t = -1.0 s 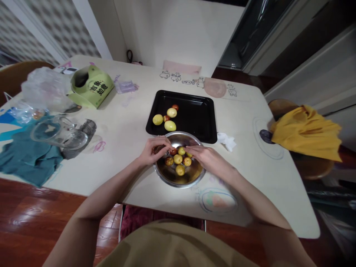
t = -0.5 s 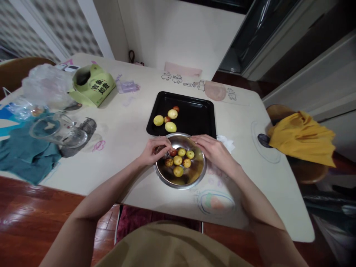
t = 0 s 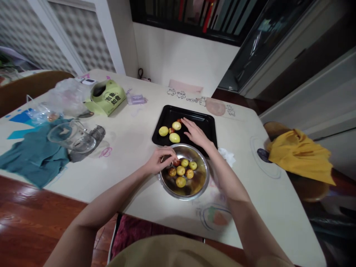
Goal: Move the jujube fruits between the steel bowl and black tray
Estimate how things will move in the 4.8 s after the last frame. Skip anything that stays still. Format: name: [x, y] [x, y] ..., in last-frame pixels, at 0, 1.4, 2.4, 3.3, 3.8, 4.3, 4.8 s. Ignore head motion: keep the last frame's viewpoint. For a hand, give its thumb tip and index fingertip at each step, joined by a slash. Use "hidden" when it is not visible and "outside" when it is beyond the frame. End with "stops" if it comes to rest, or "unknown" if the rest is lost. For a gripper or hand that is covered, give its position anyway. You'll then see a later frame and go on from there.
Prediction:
dark red jujube: [180, 121] [197, 137] [188, 184] [186, 181] stops
left hand: [177, 157]/[177, 163] [177, 159]/[178, 163] [177, 161]/[178, 164] [177, 158]/[178, 163] [170, 133]/[171, 132] [174, 131]/[169, 127] [174, 130]/[173, 125]
right hand: [186, 133]/[180, 120] [196, 142]/[193, 137] [190, 185]/[182, 186] [189, 188]/[188, 186] [199, 184]/[191, 182] stops

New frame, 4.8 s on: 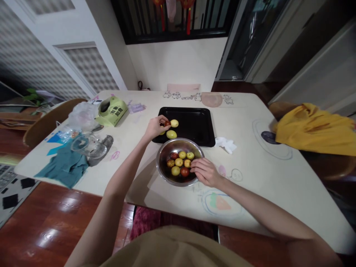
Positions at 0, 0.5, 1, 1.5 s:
small red-brown jujube: [167, 124] [176, 145] [178, 150] [178, 151]
left hand: [170, 127]/[168, 124] [175, 151]/[177, 145] [176, 154]/[182, 148] [177, 153]/[181, 152]

